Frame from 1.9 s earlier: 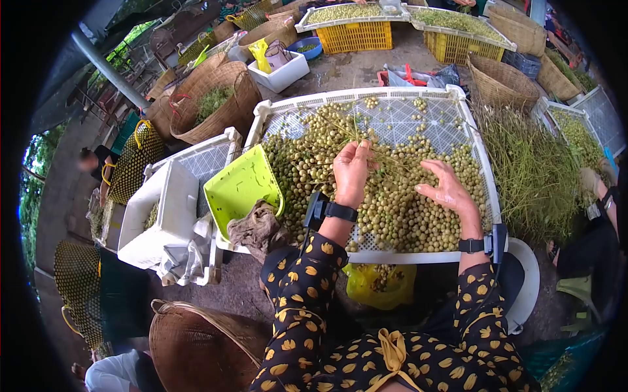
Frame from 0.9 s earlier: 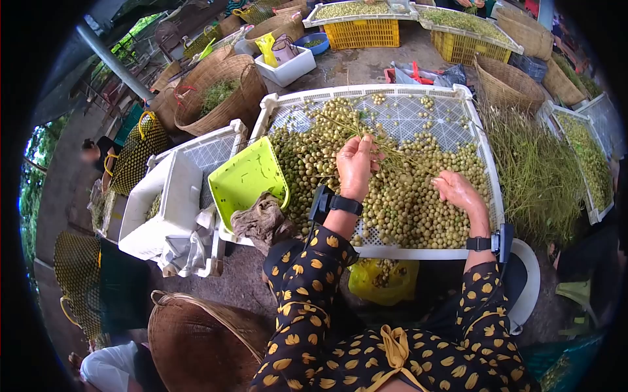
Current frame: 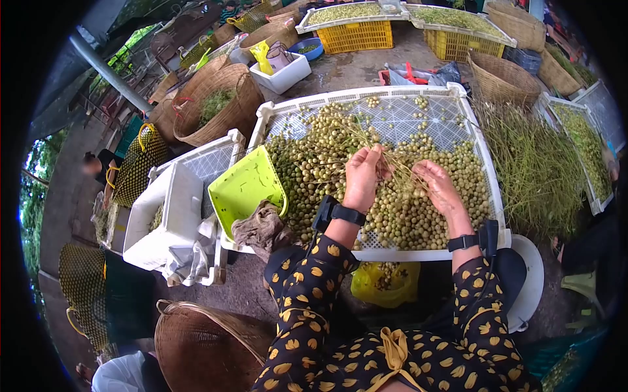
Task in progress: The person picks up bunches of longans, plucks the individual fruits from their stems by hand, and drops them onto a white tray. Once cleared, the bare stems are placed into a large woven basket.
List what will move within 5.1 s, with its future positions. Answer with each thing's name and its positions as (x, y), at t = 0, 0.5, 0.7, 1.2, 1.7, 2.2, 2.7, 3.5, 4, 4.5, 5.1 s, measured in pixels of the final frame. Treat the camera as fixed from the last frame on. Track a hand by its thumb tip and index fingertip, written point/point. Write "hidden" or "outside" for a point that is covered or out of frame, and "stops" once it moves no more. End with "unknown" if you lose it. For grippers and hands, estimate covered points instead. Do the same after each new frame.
bunch of thin green longan stems: (381, 153) (380, 156) (381, 158) (380, 154) (371, 153) (372, 150) (375, 151) (374, 152) (373, 149) (347, 147) (391, 168)
left hand: (376, 146)/(384, 150) (375, 145)/(383, 150) (378, 147)/(386, 151) (376, 147)/(380, 151) (359, 142)/(366, 146) (361, 142)/(369, 143) (370, 144)/(377, 147) (367, 146)/(374, 146) (366, 146)/(374, 144) (355, 156)/(362, 161) (400, 179)/(397, 179)
right hand: (414, 171)/(409, 168) (401, 185)/(395, 169) (395, 192)/(388, 176) (408, 184)/(404, 174) (419, 181)/(419, 180) (402, 191)/(402, 165) (409, 179)/(405, 187) (382, 174)/(383, 189) (410, 180)/(405, 179) (406, 210)/(403, 209) (412, 186)/(406, 183)

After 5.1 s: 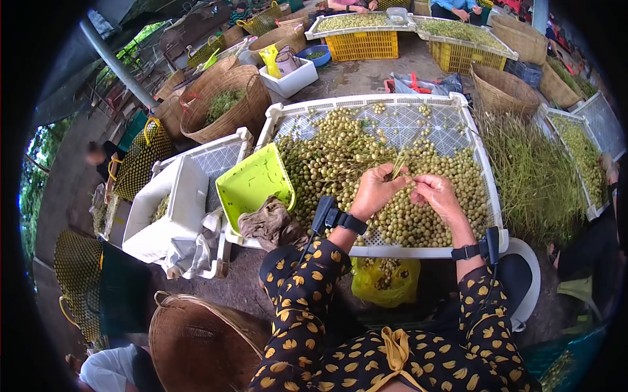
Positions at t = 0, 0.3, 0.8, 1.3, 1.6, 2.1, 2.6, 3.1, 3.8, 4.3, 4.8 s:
bunch of thin green longan stems: (397, 167) (397, 164) (392, 154) (393, 157) (382, 146) (427, 147) hidden hidden hidden hidden hidden
left hand: (405, 177)/(403, 178) (401, 177)/(394, 181) (399, 171)/(397, 178) (400, 172)/(400, 176) (393, 160)/(394, 165) (433, 165)/(438, 168) (424, 171)/(424, 173) (374, 163)/(367, 167) (372, 178)/(369, 179) (381, 177)/(377, 163) (399, 171)/(381, 155)
right hand: (416, 184)/(410, 182) (412, 183)/(406, 180) (421, 174)/(417, 169) (409, 182)/(404, 189) (419, 187)/(420, 176) (436, 184)/(430, 170) (513, 198)/(515, 179) (525, 219)/(528, 202) (439, 185)/(437, 164) (409, 180)/(410, 171) (391, 177)/(388, 167)

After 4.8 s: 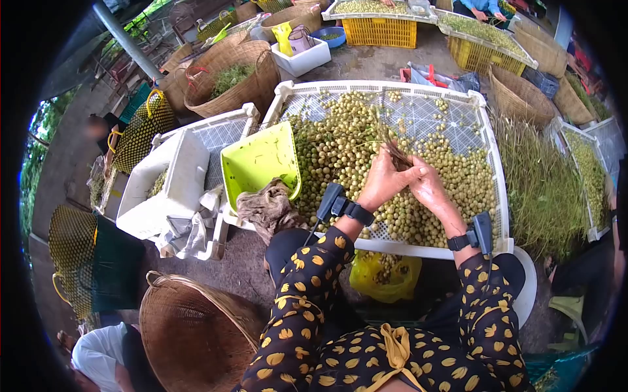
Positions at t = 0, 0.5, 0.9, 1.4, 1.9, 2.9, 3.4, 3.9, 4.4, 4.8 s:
longan bunch with brown stems and green leaf: (397, 156) (419, 168) (444, 157) (456, 169) (447, 162) (406, 144) (397, 136) (394, 143) (400, 146) (400, 145)
left hand: (416, 166)/(397, 146) (406, 170)/(394, 171) (371, 142)/(366, 147) (360, 147)/(339, 157) (436, 159)/(440, 157) (422, 157)/(421, 165) (412, 147)/(414, 155) (410, 148)/(409, 159) (414, 153)/(415, 161) (413, 153)/(417, 160)
right hand: (406, 171)/(404, 160) (420, 176)/(418, 171) (457, 139)/(444, 156) (449, 162)/(449, 170) (440, 164)/(445, 162) (448, 148)/(445, 146) (431, 160)/(428, 165) (453, 156)/(448, 154) (425, 169)/(421, 163) (432, 161)/(426, 158)

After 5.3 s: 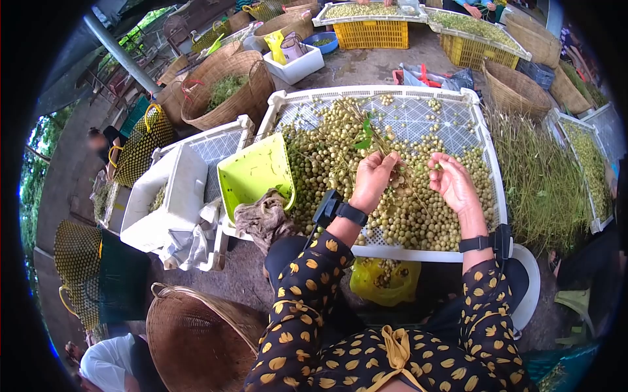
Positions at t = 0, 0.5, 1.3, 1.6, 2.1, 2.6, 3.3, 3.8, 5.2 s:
longan bunch with brown stems and green leaf: (383, 150) (384, 152) (364, 150) (359, 147) (366, 149) (376, 154) (402, 162) (408, 163) (398, 140)
left hand: (396, 151)/(399, 162) (398, 158)/(403, 165) (378, 148)/(386, 152) (367, 141)/(380, 145) (378, 143)/(390, 147) (378, 149)/(385, 152) (415, 167)/(420, 171) (424, 171)/(428, 178) (412, 155)/(410, 165)
right hand: (442, 156)/(435, 154) (421, 165)/(419, 163) (396, 180)/(390, 186) (401, 191)/(394, 193) (411, 202)/(399, 202) (408, 215)/(399, 219) (433, 192)/(423, 195) (438, 196)/(430, 199) (426, 173)/(426, 170)

